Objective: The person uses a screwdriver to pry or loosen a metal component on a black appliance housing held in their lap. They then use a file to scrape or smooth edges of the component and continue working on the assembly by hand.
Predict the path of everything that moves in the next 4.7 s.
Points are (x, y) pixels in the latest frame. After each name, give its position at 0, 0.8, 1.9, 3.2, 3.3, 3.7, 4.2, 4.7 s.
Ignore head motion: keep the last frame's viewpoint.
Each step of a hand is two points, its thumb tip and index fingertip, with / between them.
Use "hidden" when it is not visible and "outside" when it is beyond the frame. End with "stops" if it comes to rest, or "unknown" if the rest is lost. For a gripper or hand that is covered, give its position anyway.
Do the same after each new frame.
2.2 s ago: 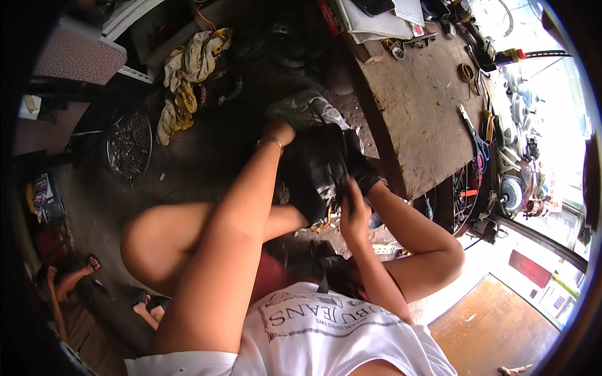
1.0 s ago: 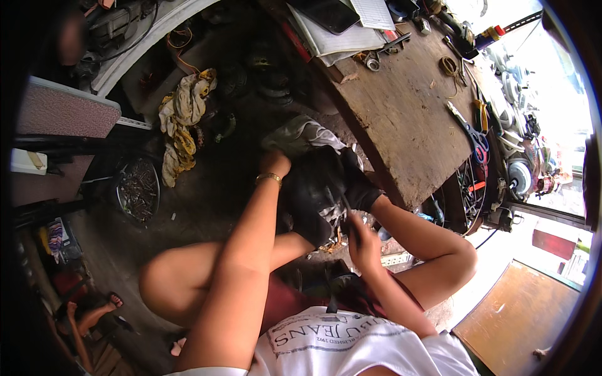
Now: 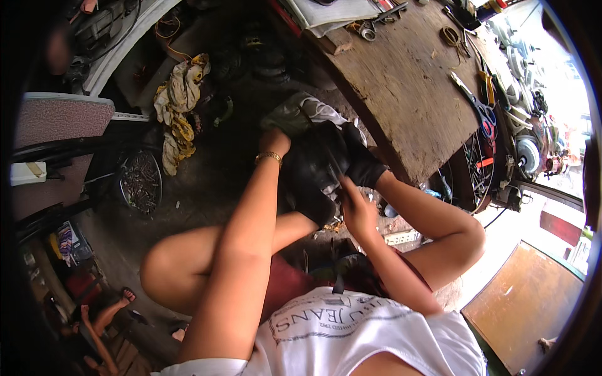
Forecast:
hacksaw with black handle: (332, 162) (336, 178) (295, 115) (340, 170) (336, 173) (334, 160) (318, 135) (321, 136)
left hand: (284, 138)/(281, 136) (276, 134)/(273, 130) (268, 127)/(257, 116) (283, 123)/(278, 119) (284, 121)/(280, 115) (279, 126)/(277, 122) (281, 129)/(280, 128) (279, 132)/(278, 131)
right hand: (346, 194)/(342, 174) (354, 218)/(349, 199) (306, 148)/(315, 127) (356, 209)/(352, 184) (352, 210)/(350, 188) (351, 199)/(347, 178) (338, 170)/(333, 150) (339, 174)/(333, 153)

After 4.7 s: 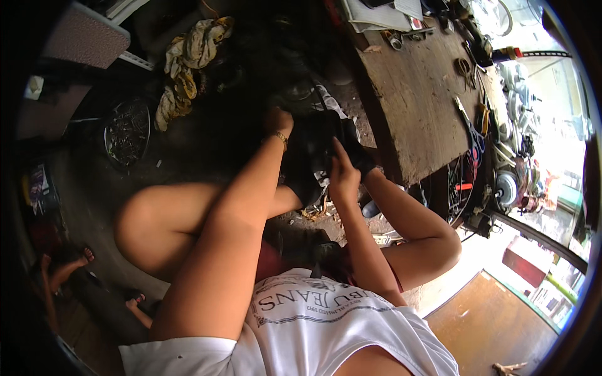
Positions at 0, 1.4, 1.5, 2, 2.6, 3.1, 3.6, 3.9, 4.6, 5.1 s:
hacksaw with black handle: (330, 124) (321, 111) (326, 133) (327, 141) (340, 176) (340, 175) (316, 104) (312, 109) (328, 105) (310, 134)
left hand: (285, 112)/(283, 112) (285, 115)/(282, 111) (281, 114)/(278, 111) (282, 117)/(280, 112) (280, 113)/(276, 107) (279, 114)/(277, 106) (273, 102)/(269, 99) (261, 72)/(252, 68) (170, 5)/outside (177, 10)/(185, 1)
right hand: (337, 163)/(337, 143) (332, 145)/(331, 132) (337, 166)/(335, 151) (339, 177)/(336, 159) (344, 208)/(343, 191) (346, 211)/(343, 192) (325, 138)/(328, 119) (318, 154)/(323, 133) (316, 140)/(324, 128) (320, 175)/(324, 165)

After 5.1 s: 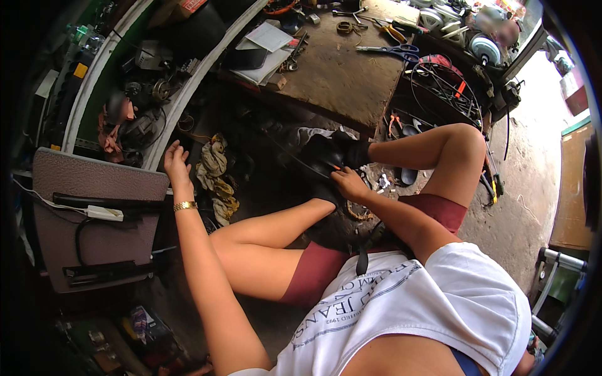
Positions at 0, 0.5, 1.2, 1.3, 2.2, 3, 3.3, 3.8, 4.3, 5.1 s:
hacksaw with black handle: (303, 160) (330, 84) (327, 83) (332, 82) (328, 86) (326, 82) (327, 81) (330, 82) (342, 72) (323, 149)
left hand: (177, 148)/(178, 143) (173, 163)/(174, 156) (177, 179)/(179, 173) (179, 180)/(181, 175) (200, 168)/(200, 163) (217, 159)/(217, 153) (215, 167)/(215, 161) (217, 168)/(217, 161) (223, 170)/(222, 164) (278, 163)/(270, 164)
right hand: (333, 179)/(329, 171) (359, 129)/(359, 117) (353, 115)/(349, 104) (350, 115)/(349, 103) (346, 116)/(351, 101) (351, 115)/(353, 102) (351, 114)/(355, 103) (362, 116)/(358, 100) (386, 100)/(385, 95) (345, 168)/(347, 166)

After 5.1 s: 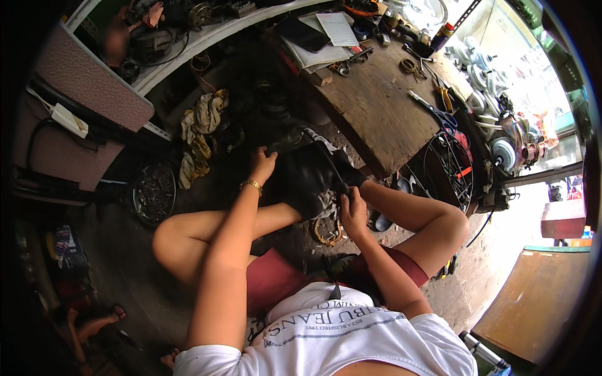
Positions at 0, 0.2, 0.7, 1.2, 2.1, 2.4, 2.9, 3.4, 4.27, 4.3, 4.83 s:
hacksaw with black handle: (332, 165) (328, 165) (320, 154) (316, 160) (320, 162) (320, 160) (319, 162) (316, 162) (320, 161) (320, 160) (317, 148)
left hand: (273, 152)/(263, 147) (272, 151)/(263, 148) (283, 152)/(274, 150) (284, 153)/(276, 150) (286, 154)/(272, 151) (289, 156)/(273, 150) (296, 162)/(277, 153) (296, 162)/(277, 154) (294, 157)/(272, 150) (295, 155)/(274, 150) (279, 157)/(278, 154)
right hand: (343, 195)/(346, 193) (341, 195)/(344, 189) (335, 188)/(332, 168) (329, 193)/(326, 176) (331, 197)/(330, 180) (333, 197)/(331, 179) (332, 200)/(337, 179) (334, 199)/(336, 186) (335, 195)/(338, 191) (337, 194)/(340, 188) (336, 176)/(332, 161)

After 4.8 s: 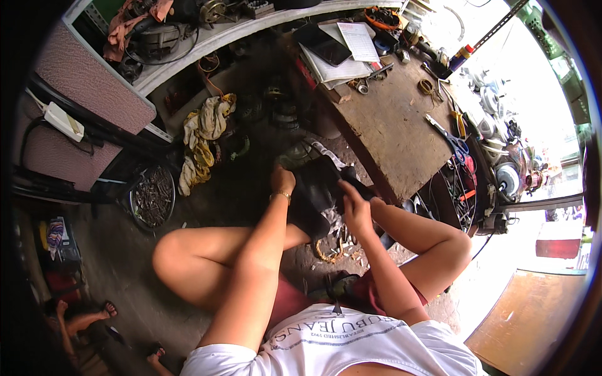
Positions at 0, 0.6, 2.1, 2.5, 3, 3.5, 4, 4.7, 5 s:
hacksaw with black handle: (328, 167) (319, 156) (335, 166) (328, 168) (327, 175) (327, 175) (326, 169) (334, 193) (320, 176)
right hand: (345, 197)/(342, 181) (328, 179)/(327, 165) (346, 193)/(345, 179) (342, 200)/(340, 184) (338, 205)/(335, 189) (339, 207)/(336, 192) (338, 202)/(335, 188) (348, 221)/(342, 206) (331, 204)/(328, 189)

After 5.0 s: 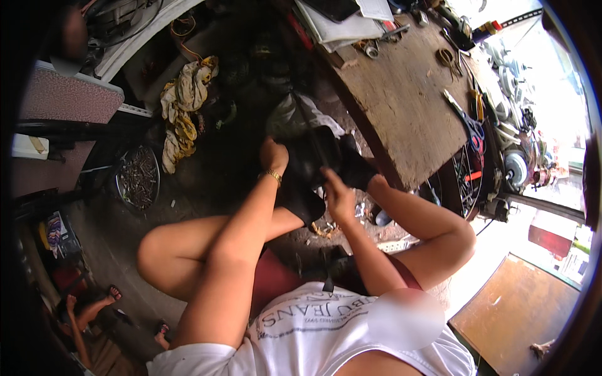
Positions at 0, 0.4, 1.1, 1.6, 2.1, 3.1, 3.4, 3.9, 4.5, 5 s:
hacksaw with black handle: (317, 152) (327, 150) (335, 189) (336, 184) (338, 184) (335, 184) (326, 162) (329, 163) (336, 187) (295, 112)
left hand: (276, 145)/(274, 138) (277, 148)/(278, 140) (276, 146)/(274, 138) (276, 147)/(273, 139) (277, 146)/(275, 136) (277, 144)/(273, 137) (276, 145)/(272, 137) (276, 146)/(271, 138) (275, 147)/(270, 138) (278, 138)/(269, 126)
right hand: (329, 185)/(326, 169) (343, 187)/(338, 171) (347, 229)/(343, 211) (350, 221)/(345, 204) (349, 214)/(344, 198) (346, 211)/(341, 195) (341, 193)/(338, 177) (342, 194)/(337, 180) (346, 217)/(343, 202) (309, 140)/(308, 128)

